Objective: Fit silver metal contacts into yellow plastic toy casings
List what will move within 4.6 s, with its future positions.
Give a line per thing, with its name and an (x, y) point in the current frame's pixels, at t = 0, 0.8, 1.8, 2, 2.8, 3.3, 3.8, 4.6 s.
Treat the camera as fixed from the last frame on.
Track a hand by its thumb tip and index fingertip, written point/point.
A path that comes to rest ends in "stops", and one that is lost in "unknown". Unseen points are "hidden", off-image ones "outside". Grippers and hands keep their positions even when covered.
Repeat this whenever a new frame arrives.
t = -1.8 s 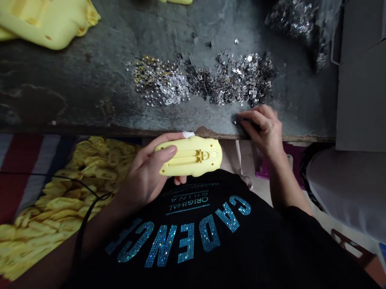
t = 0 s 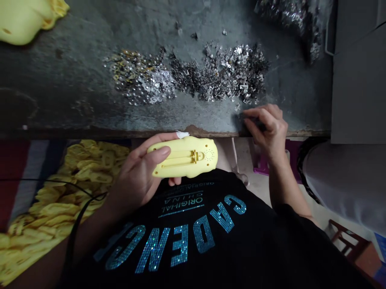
yellow plastic toy casing: (183, 157) (180, 158) (172, 155) (173, 160) (173, 186) (179, 190) (180, 191) (182, 190)
small silver metal contact: (242, 116) (254, 117) (186, 145) (189, 146) (181, 162) (188, 155) (190, 159) (189, 160)
left hand: (172, 147)/(180, 140) (171, 146)/(178, 138) (158, 157)/(170, 131) (159, 160)/(173, 135) (175, 164)/(186, 158) (183, 156)/(190, 157) (187, 156)/(193, 162) (186, 154)/(194, 160)
right hand: (246, 118)/(243, 116) (255, 119)/(254, 118) (196, 154)/(186, 157) (194, 152)/(187, 154) (191, 167)/(183, 168) (199, 160)/(188, 161) (203, 161)/(190, 166) (211, 160)/(182, 167)

